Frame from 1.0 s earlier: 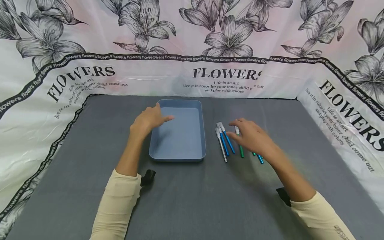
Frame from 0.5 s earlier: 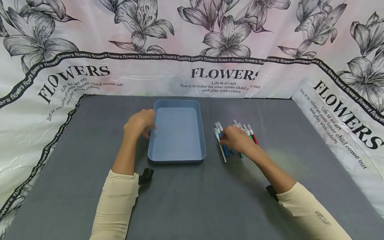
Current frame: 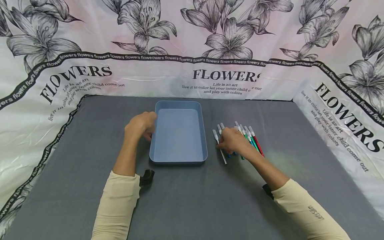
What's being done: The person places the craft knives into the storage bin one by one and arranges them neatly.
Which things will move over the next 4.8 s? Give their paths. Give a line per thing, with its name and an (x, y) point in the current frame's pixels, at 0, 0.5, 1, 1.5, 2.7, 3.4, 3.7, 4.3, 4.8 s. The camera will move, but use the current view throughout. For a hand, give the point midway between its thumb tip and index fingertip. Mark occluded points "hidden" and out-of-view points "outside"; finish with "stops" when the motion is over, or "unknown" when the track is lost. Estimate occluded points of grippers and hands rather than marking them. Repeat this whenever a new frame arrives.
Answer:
silver craft knife: (220, 147) (219, 144) (203, 136) (172, 140) (156, 145) stops
blue craft knife: (221, 134) (221, 134) (221, 134) (221, 134) (221, 134) (221, 134) (221, 134) (221, 134) (226, 141)
right hand: (223, 150) (223, 147) (206, 137) (175, 138) (160, 144) (166, 135) (193, 122) (225, 135) (226, 138)

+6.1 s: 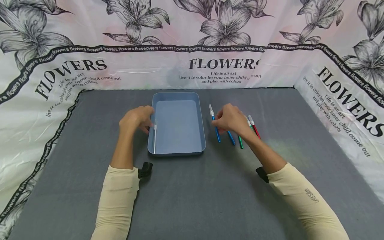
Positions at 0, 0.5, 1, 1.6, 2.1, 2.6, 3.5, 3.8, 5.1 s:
blue craft knife: (215, 123) (186, 125) (167, 136) (160, 138) stops
blue craft knife: (230, 136) (230, 136) (230, 136) (230, 136) (230, 136) (230, 136) (230, 136) (230, 136) (227, 129)
right hand: (218, 126) (189, 127) (169, 135) (162, 135) (162, 135) (163, 134) (216, 115) (227, 119) (228, 125)

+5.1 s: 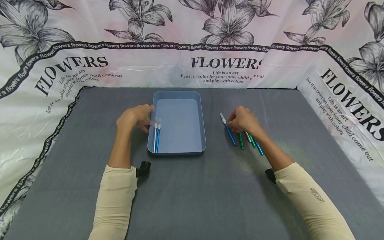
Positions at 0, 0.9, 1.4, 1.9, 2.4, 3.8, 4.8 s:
blue craft knife: (228, 129) (229, 129) (224, 122) (217, 118) (201, 118) (164, 138) (161, 135)
left hand: (158, 117) (158, 116) (158, 116) (157, 116) (158, 115) (159, 118) (161, 131)
right hand: (230, 125) (229, 126) (226, 118) (218, 114) (203, 114) (166, 131) (190, 115)

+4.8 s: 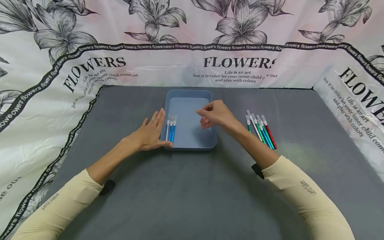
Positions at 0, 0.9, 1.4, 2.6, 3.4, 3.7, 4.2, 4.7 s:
green craft knife: (249, 126) (250, 131) (250, 131) (211, 123) (180, 133) stops
right hand: (201, 113) (251, 125) (251, 131) (213, 121) (184, 132) (182, 133) (181, 134) (185, 129)

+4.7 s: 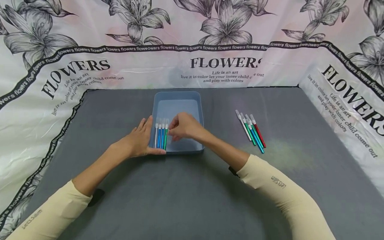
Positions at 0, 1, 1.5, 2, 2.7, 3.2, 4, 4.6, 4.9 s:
silver craft knife: (244, 125) (244, 125) (244, 124) (243, 125) (213, 121) (186, 130) (170, 137) stops
right hand: (173, 132) (245, 121) (245, 123) (248, 124) (215, 119) (189, 129) (174, 134) (177, 131) (188, 124)

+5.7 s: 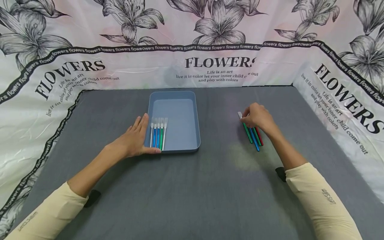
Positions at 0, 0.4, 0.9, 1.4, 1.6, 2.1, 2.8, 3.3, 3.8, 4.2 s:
green craft knife: (245, 127) (247, 127) (245, 128) (238, 122) (230, 121) (207, 121) (176, 133) (168, 137) stops
right hand: (244, 120) (247, 124) (246, 124) (239, 119) (233, 117) (209, 117) (179, 129) (173, 134) (171, 137) (172, 138)

